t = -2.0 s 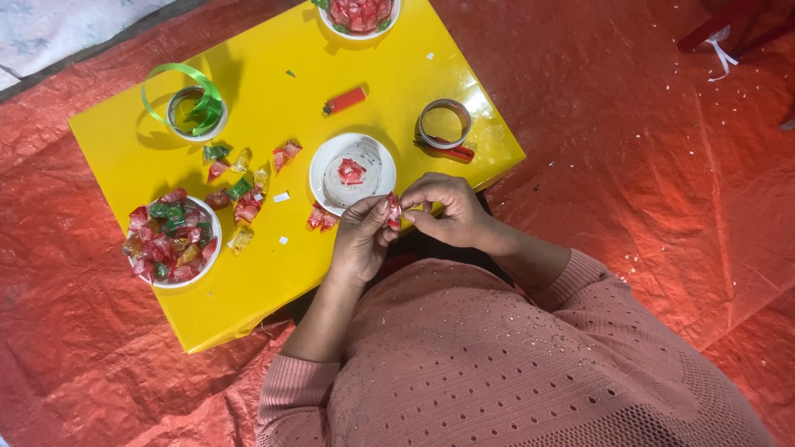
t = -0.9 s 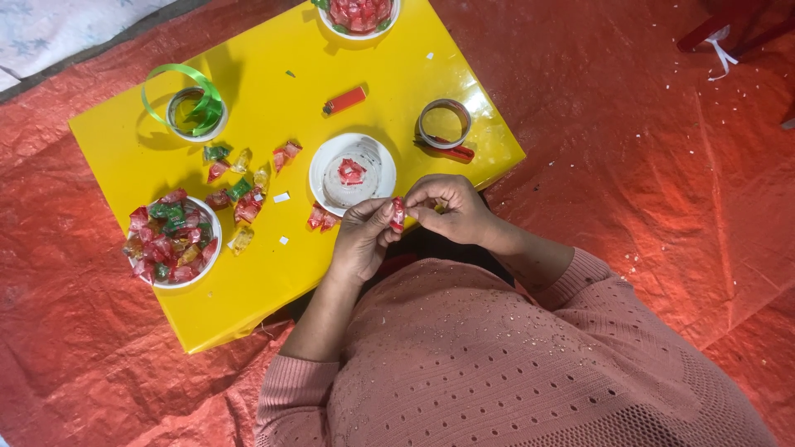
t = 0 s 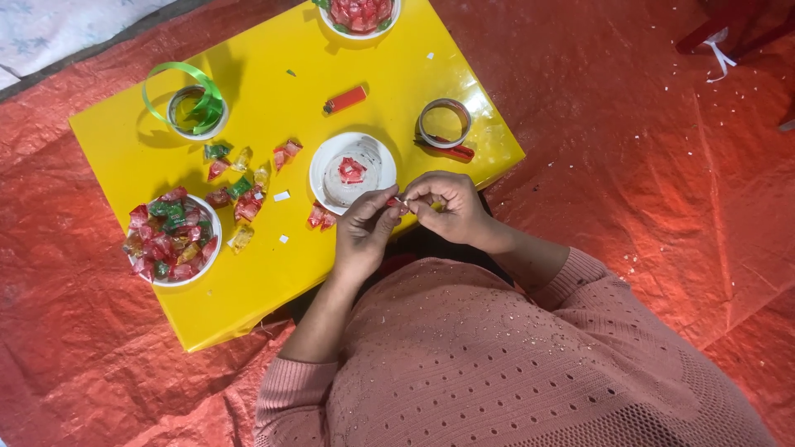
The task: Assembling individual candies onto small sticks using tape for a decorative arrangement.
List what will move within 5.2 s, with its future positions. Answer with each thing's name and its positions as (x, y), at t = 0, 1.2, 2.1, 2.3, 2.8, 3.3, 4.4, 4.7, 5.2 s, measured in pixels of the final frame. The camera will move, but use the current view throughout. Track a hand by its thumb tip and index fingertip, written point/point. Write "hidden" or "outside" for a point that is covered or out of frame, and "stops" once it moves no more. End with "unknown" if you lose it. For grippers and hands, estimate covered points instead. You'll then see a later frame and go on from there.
left hand: (397, 209)/(394, 187) (388, 217)/(388, 185) (393, 211)/(389, 196) (383, 207)/(386, 200) (391, 206)/(386, 201) (395, 208)/(386, 202) (387, 206)/(381, 200) (395, 208)/(384, 194) (399, 210)/(388, 192)
right hand: (410, 204)/(409, 207) (406, 205)/(400, 193) (400, 208)/(400, 201) (401, 209)/(396, 197) (405, 206)/(396, 198) (403, 207)/(393, 204) (409, 204)/(406, 203) (402, 205)/(401, 196) (406, 196)/(403, 203)

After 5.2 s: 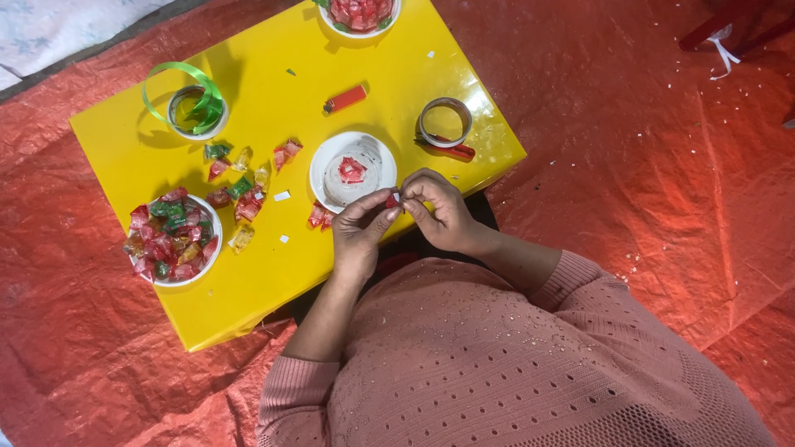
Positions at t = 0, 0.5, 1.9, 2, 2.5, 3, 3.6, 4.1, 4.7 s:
red wrapped candy: (393, 200) (396, 204) (386, 206) (385, 207) (389, 216) (336, 206) (345, 188) stops
small white tape backing scrap: (396, 196) (400, 201) (393, 199) (392, 200) (409, 161) (428, 158) (425, 161) hidden hidden
left hand: (400, 210)/(389, 192) (395, 208)/(390, 193) (395, 216)/(386, 192) (395, 216)/(386, 194) (403, 226)/(392, 200) (349, 208)/(331, 189) (351, 191)/(340, 184) (352, 192)/(342, 187) (351, 193)/(345, 188)
right hand: (406, 197)/(403, 203) (408, 194)/(409, 206) (400, 193)/(404, 200) (398, 193)/(402, 200) (420, 158)/(419, 160) (434, 151)/(425, 149) (432, 159)/(419, 151) (443, 164)/(429, 170) (370, 172)/(357, 151)

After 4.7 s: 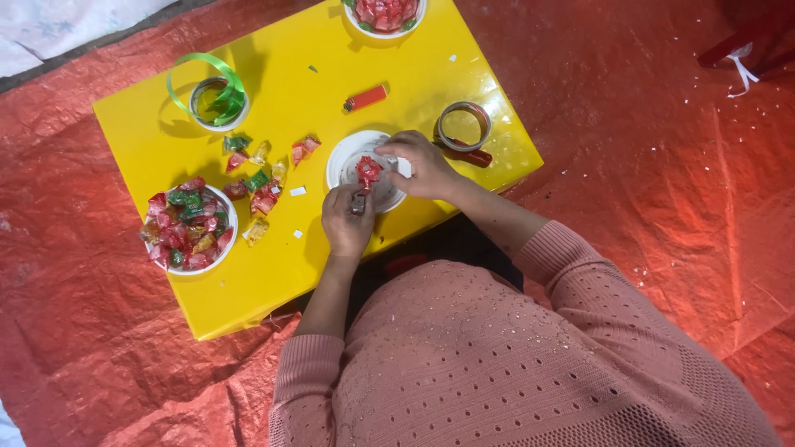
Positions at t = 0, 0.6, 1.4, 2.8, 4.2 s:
red wrapped candy: (365, 186) (367, 184) (368, 183) (370, 187) (378, 176)
left hand: (368, 193)/(362, 188) (365, 193)/(364, 187) (366, 191)/(364, 187) (366, 214)/(366, 209) (371, 195)/(350, 162)
right hand: (388, 173)/(377, 152) (375, 189)/(368, 155) (376, 188)/(367, 152) (446, 148)/(444, 144) (382, 180)/(381, 174)

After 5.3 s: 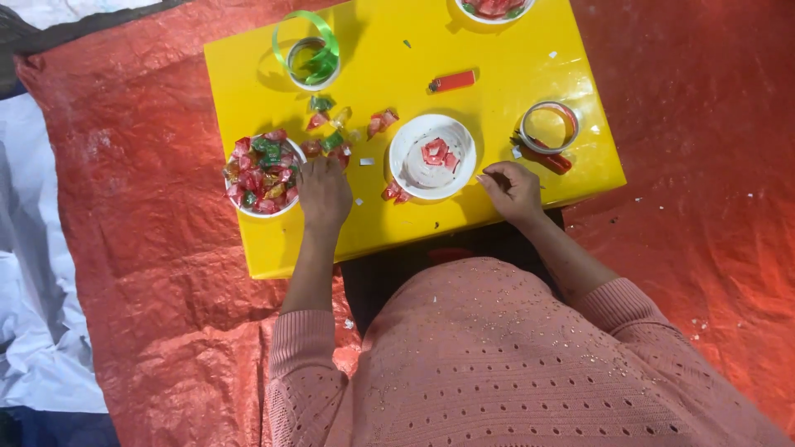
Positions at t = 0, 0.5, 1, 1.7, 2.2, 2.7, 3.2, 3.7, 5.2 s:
red wrapped candy: hidden hidden (339, 164) (457, 185) (464, 192) (463, 202) (474, 198) (478, 190) (501, 176)
red wrapped candy: (343, 154) (341, 151) (332, 150) (454, 210) (460, 208) (454, 206) (450, 196) (428, 184) (353, 171)
left hand: (339, 174)/(334, 166) (333, 172)/(329, 165) (328, 175)/(335, 162) (447, 204)/(454, 187) (452, 198)/(461, 185) (448, 198)/(456, 189) (449, 201)/(455, 182) (409, 177)/(426, 172) (360, 169)/(348, 158)
right hand: (477, 176)/(483, 173) (481, 176)/(485, 172) (481, 178)/(485, 175) (462, 196)/(460, 174) (469, 199)/(468, 186) (473, 202)/(471, 193) (470, 208)/(473, 189) (470, 200)/(475, 184) (507, 172)/(508, 152)

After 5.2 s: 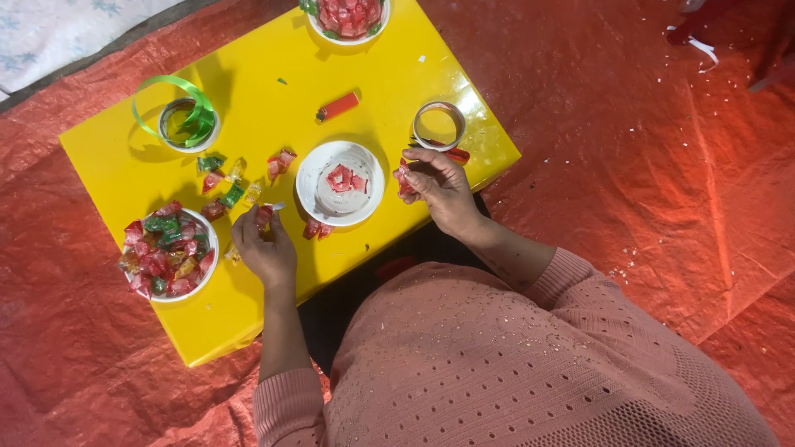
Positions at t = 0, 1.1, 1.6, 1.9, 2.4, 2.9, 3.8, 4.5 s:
red wrapped candy: (405, 181) (381, 206) (379, 216) (384, 217) (389, 226) (397, 200) (392, 205) (388, 166)
left hand: (272, 213)/(256, 206) (377, 212)/(371, 200) (379, 217)/(376, 210) (384, 218)/(381, 216) (389, 223)/(381, 228) (372, 213)/(368, 211) (386, 224)/(387, 199) (361, 206)/(322, 174)
right hand: (409, 176)/(404, 157) (383, 221)/(380, 202) (390, 226)/(384, 211) (394, 224)/(389, 214) (394, 232)/(382, 217) (404, 205)/(394, 190) (393, 207)/(387, 197) (391, 175)/(386, 165)

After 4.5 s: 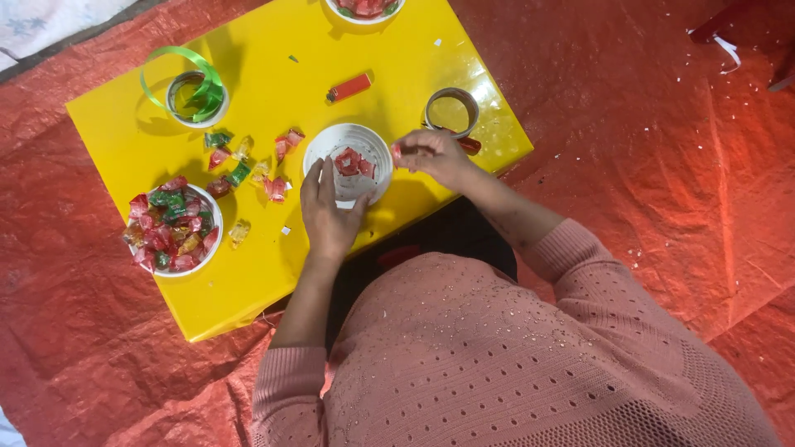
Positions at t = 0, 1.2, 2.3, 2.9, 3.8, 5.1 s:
red wrapped candy: (396, 154) (374, 173) (366, 174) stops
left hand: (367, 194)/(329, 159) (351, 186)/(336, 143) (362, 191)/(348, 147) (360, 191)/(346, 148) (361, 190)/(340, 142) (358, 186)/(342, 150)
right hand: (399, 163)/(394, 152) (381, 177)/(374, 159) (366, 172)/(366, 163) (363, 174)/(366, 168) (370, 182)/(372, 174) (366, 184)/(376, 181)

